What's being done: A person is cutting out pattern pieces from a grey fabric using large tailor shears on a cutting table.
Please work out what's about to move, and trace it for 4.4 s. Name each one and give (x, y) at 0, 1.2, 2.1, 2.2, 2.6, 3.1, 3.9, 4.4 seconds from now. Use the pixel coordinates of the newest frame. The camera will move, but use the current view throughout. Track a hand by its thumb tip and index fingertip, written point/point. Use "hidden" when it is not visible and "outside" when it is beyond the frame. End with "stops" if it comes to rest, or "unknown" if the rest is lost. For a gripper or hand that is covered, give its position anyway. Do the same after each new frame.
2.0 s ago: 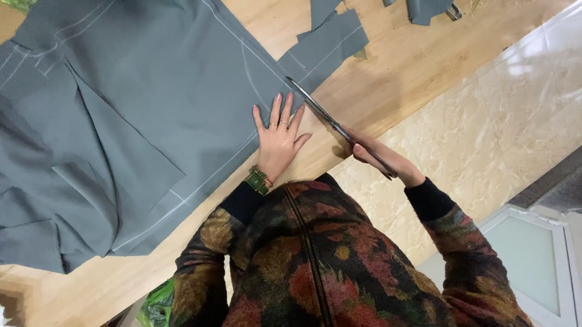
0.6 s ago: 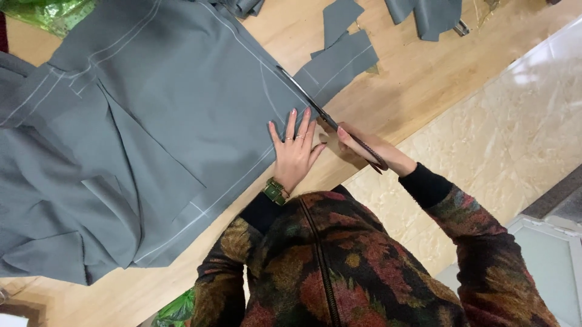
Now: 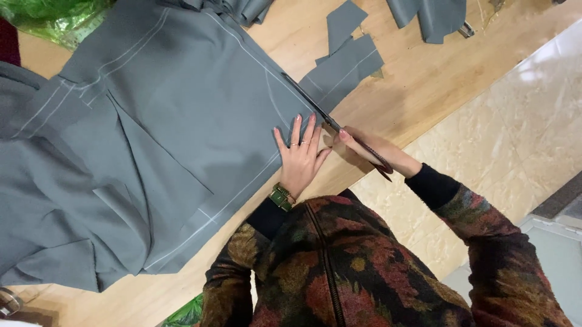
large tailor shears: (334, 125) (301, 107) (339, 138) (350, 148) (390, 132) (439, 119) (414, 106) (400, 91)
grey fabric offcut with chalk marks: (344, 71) (344, 71) (344, 71) (345, 72) (365, 68) stops
left hand: (332, 148)/(320, 125) (330, 148)/(320, 128) (331, 150)/(323, 135) (331, 151)/(323, 137) (334, 146)/(326, 138) (366, 142)/(356, 136) (313, 142)/(304, 130) (305, 138)/(304, 141)
right hand: (335, 127)/(337, 146) (309, 110)/(314, 125) (344, 133)/(345, 134) (348, 135)/(351, 135) (386, 120)/(380, 126) (420, 81)/(407, 87) (400, 47)/(375, 70) (407, 57)/(378, 53)

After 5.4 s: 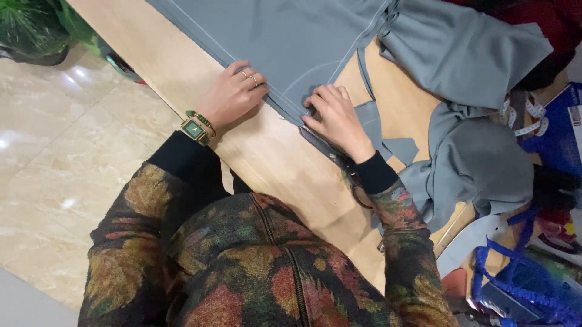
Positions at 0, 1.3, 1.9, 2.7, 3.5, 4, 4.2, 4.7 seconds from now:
large tailor shears: (338, 160) (338, 160) (338, 160) hidden (346, 163) (357, 178) (354, 186) (355, 170)
grey fabric offcut with chalk marks: (370, 125) (370, 125) (370, 125) (370, 125) (370, 125) (357, 143) (351, 144) (351, 144)
left hand: (261, 86)/(265, 89) (240, 56)/(241, 40) (194, 42)/(198, 38) (169, 21)/(169, 4) (293, 150)/(296, 121) (283, 136)/(285, 129) (284, 132)/(291, 128) (295, 131)/(299, 132)
right hand: (303, 117)/(310, 106) (302, 106)/(302, 93) (285, 100)/(286, 80) (291, 130)/(289, 113) (370, 197)/(373, 171) (371, 207)/(373, 181) (363, 210)/(361, 189) (383, 177)/(351, 173)

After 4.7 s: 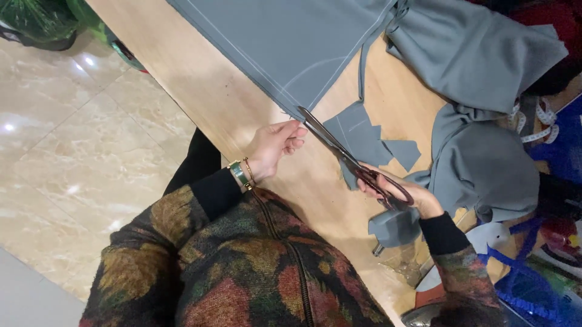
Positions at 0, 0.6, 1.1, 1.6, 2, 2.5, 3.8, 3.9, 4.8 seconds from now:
large tailor shears: (351, 162) (343, 150) (336, 148) (317, 136) (311, 134) (286, 115) (258, 102) (254, 101) (329, 143)
thin grey fabric strip: hidden hidden hidden (285, 109) (284, 113) (277, 103) (272, 100) (271, 99) (245, 100)
left hand: (295, 123)/(300, 125) (297, 120)/(300, 122) (298, 121)/(301, 123) (297, 126)/(301, 127) (297, 128)/(301, 129) (297, 131)/(301, 130) (299, 133)/(302, 134) (300, 134)/(302, 133) (273, 150)/(275, 149)
right hand: (382, 174)/(350, 170) (361, 168)/(341, 152) (351, 166)/(343, 155) (335, 149)/(322, 144) (328, 145)/(319, 142) (311, 123)/(300, 124) (286, 108)/(290, 122) (282, 106)/(290, 122) (353, 154)/(331, 162)

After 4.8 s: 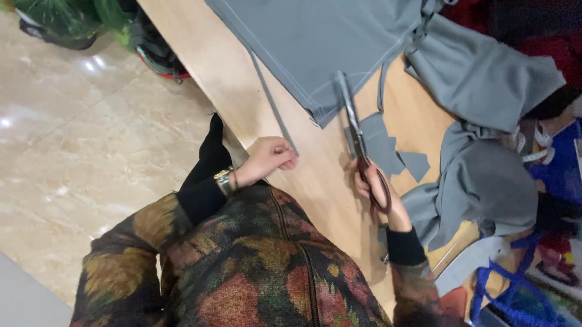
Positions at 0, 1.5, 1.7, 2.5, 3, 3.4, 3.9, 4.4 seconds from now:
large tailor shears: (359, 147) (269, 181) (257, 164) (199, 89) (201, 75) (202, 82) (199, 73) (199, 69)
large grey fabric with chalk lines: (314, 32) (314, 32) (314, 32) outside outside outside outside outside
left hand: (296, 153)/(297, 153) (246, 39)/(246, 36) (250, 40)/(247, 38) (250, 34)/(251, 34) (254, 20)/(257, 23) (262, 14)/(267, 18) outside (223, 30)/(234, 22)
right hand: (373, 161)/(349, 168) (268, 195)/(251, 184) (252, 183)/(241, 168) (191, 102)/(178, 95) (180, 79)/(190, 81) (184, 83)/(181, 89) (176, 71)/(175, 80) (182, 70)/(178, 73)

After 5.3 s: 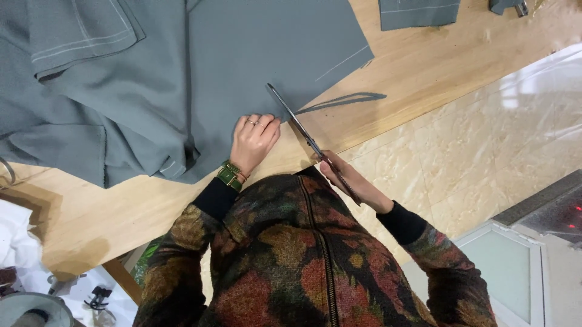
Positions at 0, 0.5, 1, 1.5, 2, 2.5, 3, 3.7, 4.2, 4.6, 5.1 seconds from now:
large tailor shears: (313, 144) (315, 146) (289, 113) (283, 106) (280, 103) (330, 117) (411, 48) outside outside outside outside
left hand: (277, 124)/(278, 123) (279, 125)/(278, 122) (279, 129)/(278, 124) (277, 127)/(276, 124) (277, 126)/(275, 126) (277, 123)/(275, 122) (317, 93)/(305, 77) (380, 36)/(353, 9) stops
right hand: (317, 160)/(309, 157) (321, 158)/(312, 166) (286, 128)/(284, 128) (278, 119)/(283, 132) (281, 110)/(290, 128) (343, 123)/(328, 140) (427, 43)/(403, 65) outside outside outside outside

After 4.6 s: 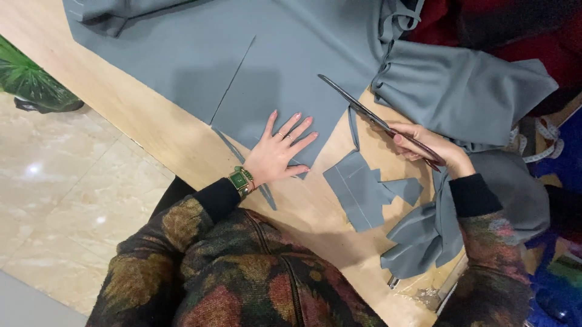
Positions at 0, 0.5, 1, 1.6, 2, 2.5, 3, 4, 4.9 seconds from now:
large tailor shears: (382, 124) (360, 104) (344, 90) (332, 81) (331, 80) (329, 80) (339, 134) (224, 118) (209, 104)
large grey fabric with chalk lines: (227, 55) (227, 55) (227, 55) (227, 55) (227, 55) (227, 55) (227, 55) outside outside
left hand: (311, 168)/(318, 133) (310, 168)/(318, 133) (310, 168)/(317, 132) (310, 168)/(318, 131) (310, 168)/(318, 132) (309, 169)/(317, 132) (301, 161)/(307, 139) (207, 55)/(210, 51) (207, 55)/(211, 49)
right hand: (391, 135)/(375, 125) (370, 114)/(354, 112) (355, 99)/(346, 107) (335, 88)/(334, 99) (330, 86)/(336, 95) (329, 94)/(338, 96) (352, 149)/(332, 152) (235, 134)/(208, 129) (201, 107)/(192, 117)

